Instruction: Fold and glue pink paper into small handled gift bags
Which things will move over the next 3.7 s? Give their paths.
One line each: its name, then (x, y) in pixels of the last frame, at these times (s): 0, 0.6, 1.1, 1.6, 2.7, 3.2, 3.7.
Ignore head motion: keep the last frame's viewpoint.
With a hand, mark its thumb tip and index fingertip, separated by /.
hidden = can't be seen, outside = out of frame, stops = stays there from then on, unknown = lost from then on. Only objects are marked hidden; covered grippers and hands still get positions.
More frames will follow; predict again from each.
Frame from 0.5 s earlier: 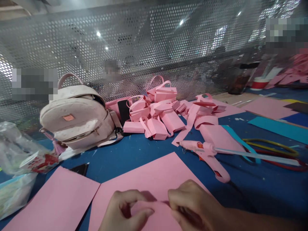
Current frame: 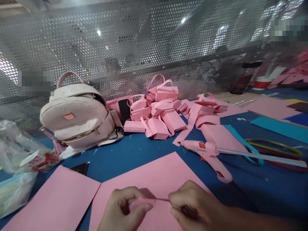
partly folded pink paper bag: (156, 217) (156, 218) (156, 212) (157, 225) outside outside (154, 228)
left hand: (152, 199)/(145, 211) (153, 199)/(144, 213) (145, 190)/(138, 204) (150, 192)/(144, 203) (152, 200)/(148, 208) (151, 203)/(150, 212) (141, 208)/(142, 191)
right hand: (175, 211)/(193, 219) (168, 211)/(188, 218) (169, 198)/(198, 220) (169, 208)/(198, 219) unknown

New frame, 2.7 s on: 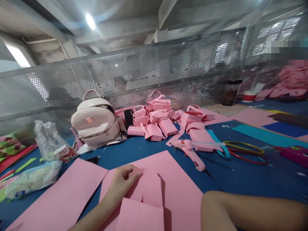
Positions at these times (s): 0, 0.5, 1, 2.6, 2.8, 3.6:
partly folded pink paper bag: (144, 204) (145, 203) (144, 188) (149, 181) (149, 180) (142, 184)
left hand: (143, 170)/(141, 178) (142, 170)/(142, 179) (137, 178)/(138, 169) (139, 170)/(138, 172) (137, 171)/(138, 173) (137, 173)/(138, 176)

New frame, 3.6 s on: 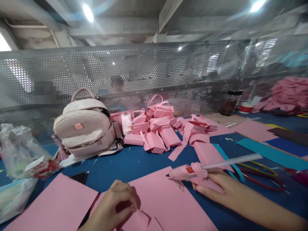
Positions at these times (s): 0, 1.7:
pink hot glue gun: (195, 174) (160, 171)
left hand: (136, 205)/(137, 211) (132, 230)/(148, 220)
right hand: (194, 183)/(187, 177) (161, 177)/(162, 186)

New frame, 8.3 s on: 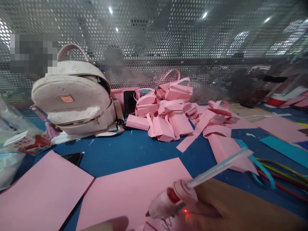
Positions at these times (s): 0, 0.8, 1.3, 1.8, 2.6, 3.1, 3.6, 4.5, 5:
pink hot glue gun: hidden (182, 167) (181, 162) (181, 159) stops

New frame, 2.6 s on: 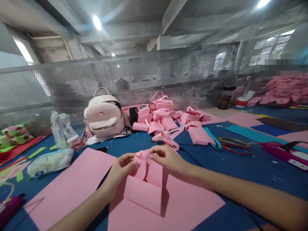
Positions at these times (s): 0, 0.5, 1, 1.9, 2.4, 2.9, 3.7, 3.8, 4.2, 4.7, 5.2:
partly folded pink paper bag: (145, 183) (146, 178) (147, 175) (148, 176) (142, 163) (139, 169) (137, 173) (137, 174) (137, 175) (136, 173) (135, 173)
left hand: (139, 158)/(137, 158) (139, 154)/(137, 160) (139, 156)/(139, 161) (139, 157)/(138, 163) (135, 158)/(139, 161) (134, 166)/(138, 169) (136, 170)/(138, 173) (135, 170)/(138, 174) (135, 171)/(138, 176) (135, 171)/(137, 173) (131, 170)/(137, 173)
right hand: (149, 156)/(148, 159) (144, 159)/(144, 151) (139, 153)/(140, 153) (141, 149)/(142, 152) (143, 151)/(145, 151) (147, 161)/(147, 165) (145, 165)/(147, 169) (144, 165)/(146, 170) (143, 166)/(145, 170) (145, 164)/(146, 168) (145, 162)/(146, 167)

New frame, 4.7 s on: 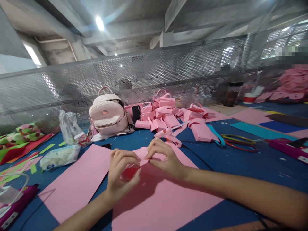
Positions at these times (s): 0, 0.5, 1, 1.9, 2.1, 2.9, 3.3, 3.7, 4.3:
right hand: (146, 158)/(147, 162) (147, 156)/(148, 160) (146, 158)/(147, 161) (145, 160)/(146, 164) (145, 161)/(146, 164) (142, 164)/(145, 167) stops

